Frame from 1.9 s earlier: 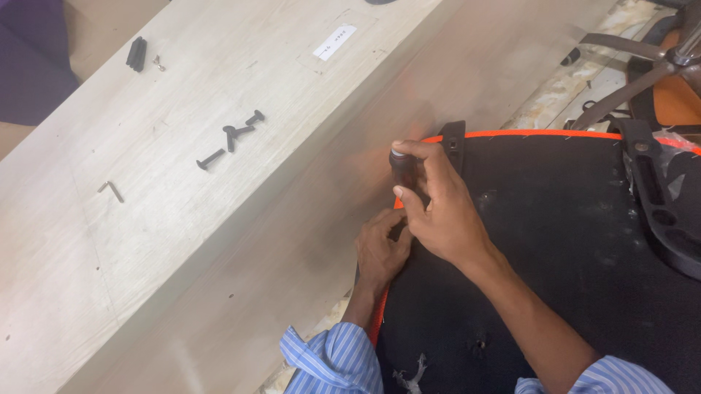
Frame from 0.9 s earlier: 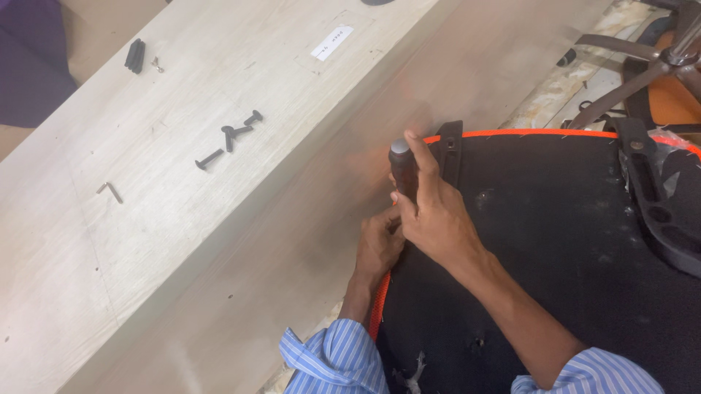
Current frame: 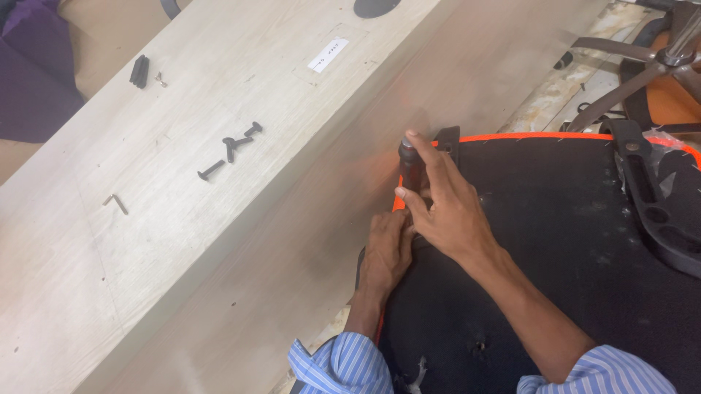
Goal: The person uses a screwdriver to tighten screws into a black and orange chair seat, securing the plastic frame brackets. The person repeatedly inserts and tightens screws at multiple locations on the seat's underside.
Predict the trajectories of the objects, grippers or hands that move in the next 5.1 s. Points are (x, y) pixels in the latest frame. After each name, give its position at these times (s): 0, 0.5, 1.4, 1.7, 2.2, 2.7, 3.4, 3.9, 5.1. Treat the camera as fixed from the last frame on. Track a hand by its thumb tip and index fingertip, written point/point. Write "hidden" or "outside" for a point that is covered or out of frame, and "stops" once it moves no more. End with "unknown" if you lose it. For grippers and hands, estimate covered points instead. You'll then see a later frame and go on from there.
dark-handled screwdriver: (411, 175) (407, 174) (404, 179) (401, 185) (390, 194) (395, 190) (400, 188) (413, 179) (394, 197)
right hand: (398, 193)/(414, 131) (395, 190)/(413, 128) (390, 202)/(419, 137) (385, 206)/(408, 147) (379, 214)/(386, 157) (388, 210)/(392, 148) (388, 207)/(396, 149) (399, 200)/(420, 135) (391, 217)/(393, 157)

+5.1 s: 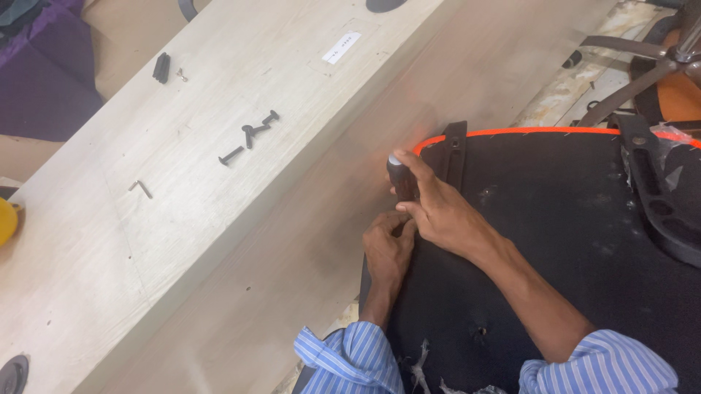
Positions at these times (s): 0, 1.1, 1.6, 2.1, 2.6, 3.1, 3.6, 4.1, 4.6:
dark-handled screwdriver: (402, 186) (414, 178) (413, 178) (415, 174) (412, 180) (401, 187) (423, 174) (434, 170) (425, 177)
right hand: (399, 207)/(401, 147) (398, 196)/(423, 132) (398, 195)/(417, 135) (402, 190)/(422, 131) (396, 201)/(415, 140) (393, 207)/(401, 152) (410, 191)/(430, 133) (419, 181)/(449, 126) (404, 192)/(440, 133)

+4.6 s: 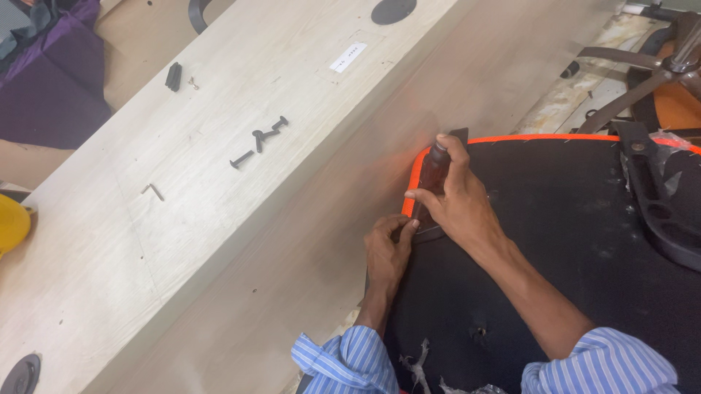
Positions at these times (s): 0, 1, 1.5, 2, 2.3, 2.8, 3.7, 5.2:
dark-handled screwdriver: (432, 178) (429, 186) (415, 191) (426, 180) (423, 181) (421, 182) (415, 184) (419, 177)
left hand: (415, 222)/(410, 219) (404, 230)/(413, 218) (405, 232)/(413, 216) (403, 236)/(411, 209) (405, 234)/(414, 209) (407, 233)/(415, 214) (421, 225)/(415, 216) (423, 223)/(416, 215)
right hand: (410, 194)/(446, 136) (411, 200)/(435, 144) (402, 208)/(411, 154) (414, 195)/(437, 144) (409, 197)/(427, 147) (409, 199)/(424, 149) (401, 196)/(414, 149) (400, 189)/(420, 145)

